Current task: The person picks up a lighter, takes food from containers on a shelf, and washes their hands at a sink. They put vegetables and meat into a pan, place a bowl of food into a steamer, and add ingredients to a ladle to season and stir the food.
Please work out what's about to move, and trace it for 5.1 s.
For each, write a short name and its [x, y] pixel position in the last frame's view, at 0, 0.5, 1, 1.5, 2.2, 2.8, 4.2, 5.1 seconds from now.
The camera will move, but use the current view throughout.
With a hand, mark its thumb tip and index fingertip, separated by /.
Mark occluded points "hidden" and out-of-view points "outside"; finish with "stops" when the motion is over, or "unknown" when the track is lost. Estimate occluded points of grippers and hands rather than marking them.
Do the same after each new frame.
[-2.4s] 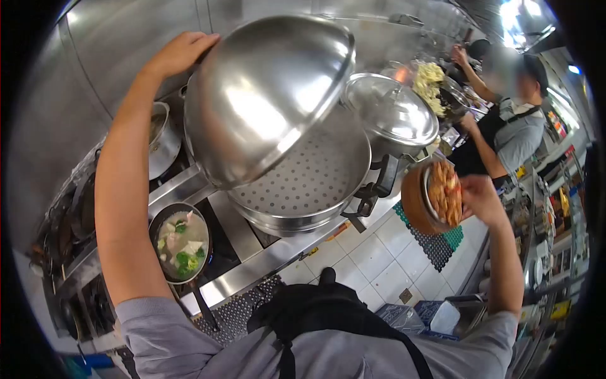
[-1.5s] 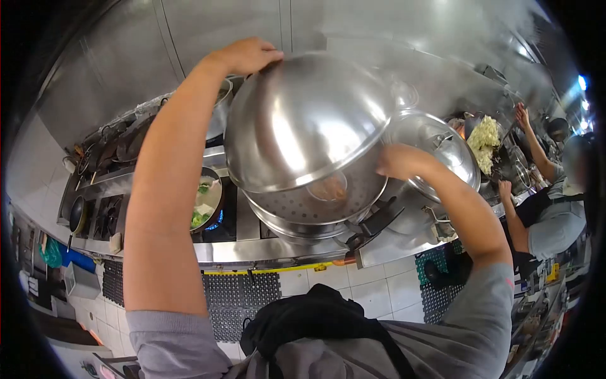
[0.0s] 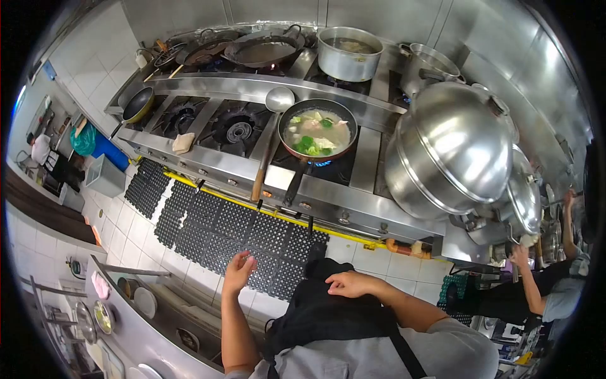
long steel ladle with wooden grip: [271, 135] [274, 117] [252, 98] [284, 212] [281, 351] [292, 378] outside outside
left hand: [251, 257]/[249, 252] [258, 164]/[264, 171] [219, 170]/[223, 164] [216, 220]/[217, 216] [227, 318]/[226, 312] [248, 348]/[246, 342] [271, 357]/[271, 347] [294, 354]/[293, 344]
right hand: [330, 292]/[327, 282] [312, 239]/[313, 234] [301, 227]/[308, 227] [240, 290]/[252, 293] outside outside outside outside

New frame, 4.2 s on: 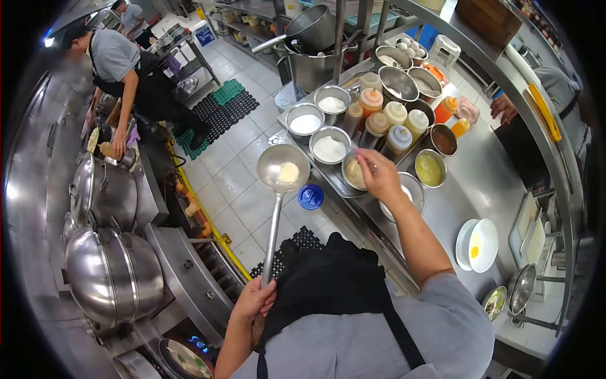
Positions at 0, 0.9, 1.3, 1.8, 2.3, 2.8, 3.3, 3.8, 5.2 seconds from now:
long steel ladle with wooden grip: [275, 223] [261, 218] [272, 213] [250, 223] [245, 219] [254, 206] [256, 231] [200, 350] [174, 365]
metal seasoning spoon: hidden [355, 148] [333, 114] hidden hidden hidden hidden hidden hidden
metal seasoning spoon: hidden hidden hidden [319, 124] [330, 118] [314, 108] [306, 128] hidden hidden
left hand: [276, 281]/[271, 290] [258, 270]/[253, 279] [264, 265]/[260, 272] [253, 274]/[250, 283] [248, 269]/[245, 279] [255, 258]/[251, 268] [264, 282]/[261, 293] [237, 357]/[241, 361] outside
right hand: [362, 158]/[359, 150] [372, 146]/[366, 147] [347, 130]/[342, 119] [323, 120]/[323, 122] [351, 114]/[344, 116] [339, 105]/[332, 102] [319, 124]/[328, 110] [263, 312]/[259, 311] [188, 340]/[190, 341]

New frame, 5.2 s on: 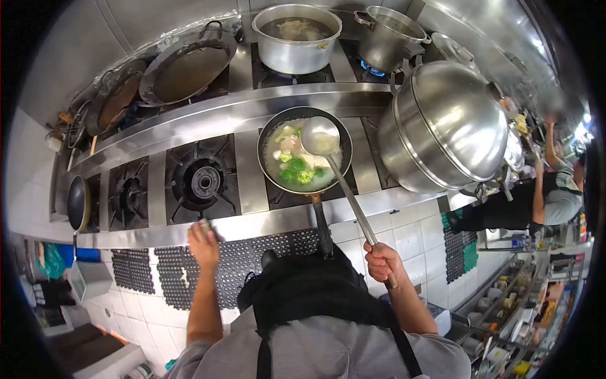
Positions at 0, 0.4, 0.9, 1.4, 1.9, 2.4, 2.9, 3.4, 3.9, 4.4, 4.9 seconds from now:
long steel ladle with wooden grip: [348, 194] [359, 176] [348, 169] [349, 198] [340, 215] [353, 195] [349, 174] [337, 201] [326, 210] stops
folded beige cloth: [205, 227] [263, 219] [242, 226] stops
left hand: [210, 231]/[196, 222] [273, 225]/[263, 210] [255, 267]/[233, 258] [249, 344]/[236, 344] [242, 344]/[235, 344] [268, 344]/[268, 344] [270, 341]/[271, 341] [280, 347]/[283, 348] [278, 364]/[282, 365] [314, 363]/[313, 363] [278, 376]/[277, 375]
right hand: [375, 252]/[372, 249] [395, 234]/[392, 231] [379, 221]/[381, 215] [379, 246]/[373, 250] [375, 255]/[372, 260] [384, 238]/[384, 240] [383, 231]/[386, 223] [357, 242]/[360, 228] [354, 223]/[347, 224] [349, 219]/[352, 220] [314, 253]/[317, 252]

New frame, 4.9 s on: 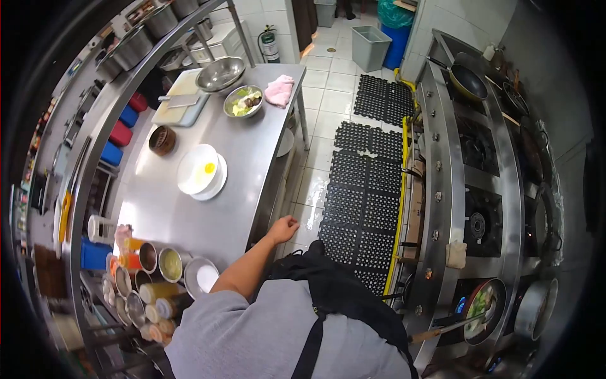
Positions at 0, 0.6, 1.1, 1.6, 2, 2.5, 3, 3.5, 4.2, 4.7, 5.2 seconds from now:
thin carrot stick: hidden hidden hidden hidden hidden outside [387, 95] [420, 112] [405, 145] [436, 204] hidden
left hand: [298, 226]/[295, 223] [293, 157]/[293, 153] [223, 40]/[222, 38] outside outside outside [381, 87]/[378, 89] [417, 111]/[416, 111] [409, 137]/[407, 136] [388, 163]/[384, 164] [359, 151]/[359, 151]
right hand: [407, 305]/[406, 308] [380, 279]/[381, 278] [389, 191]/[388, 193] [396, 159]/[395, 166] [387, 169]/[389, 174] [396, 153]/[395, 157] [389, 106]/[384, 102] [412, 112]/[424, 109] [403, 150]/[402, 152] [433, 223]/[434, 220] [390, 166]/[405, 158]

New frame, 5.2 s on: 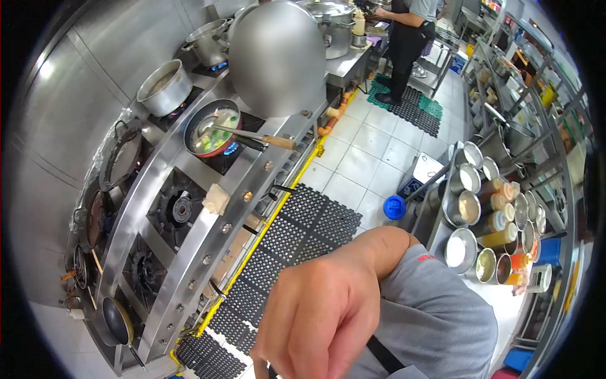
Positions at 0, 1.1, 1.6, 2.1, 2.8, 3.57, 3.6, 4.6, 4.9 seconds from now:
long steel ladle with wooden grip: [241, 133] [241, 133] [241, 133] [226, 130] [224, 102] [236, 101] [235, 101] [229, 106] [225, 104]
left hand: [267, 340]/[266, 339] [277, 352]/[278, 350] [271, 348]/[272, 348] [250, 299]/[252, 299] [244, 132]/[252, 135] [248, 132]/[251, 139] [248, 132]/[251, 138] [242, 138]/[248, 143] [226, 169]/[238, 171]
right hand: outside [241, 317]/[227, 310] [284, 141]/[285, 130] [269, 142]/[263, 127] [263, 121]/[268, 120] [262, 110]/[268, 112] [260, 109]/[267, 110] stops

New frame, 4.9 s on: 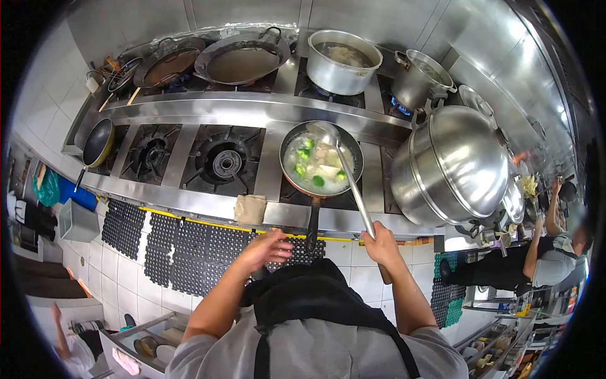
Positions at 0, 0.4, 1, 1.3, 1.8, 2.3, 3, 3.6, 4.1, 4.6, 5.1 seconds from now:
long steel ladle with wooden grip: [353, 186] [355, 184] [357, 185] [355, 187] [349, 190] [351, 193] [357, 185] [354, 191] [354, 181] [345, 186] [337, 205]
left hand: [277, 231]/[284, 239] [197, 290]/[201, 294] [211, 285]/[211, 288] [214, 295]/[215, 297] [215, 296]/[215, 299] [213, 294]/[214, 297] [216, 292]/[216, 295] [215, 297]/[214, 300] [214, 296]/[214, 299] [224, 310]/[224, 313] [233, 336]/[234, 339]
right hand: [365, 233]/[374, 233] [365, 231]/[373, 232] [368, 232]/[376, 233] [367, 235]/[374, 234] [370, 236]/[376, 232] [371, 240]/[379, 236] [374, 229]/[379, 224] [376, 239]/[384, 237] [374, 230]/[381, 228] [355, 227]/[360, 216] [351, 225]/[356, 200]

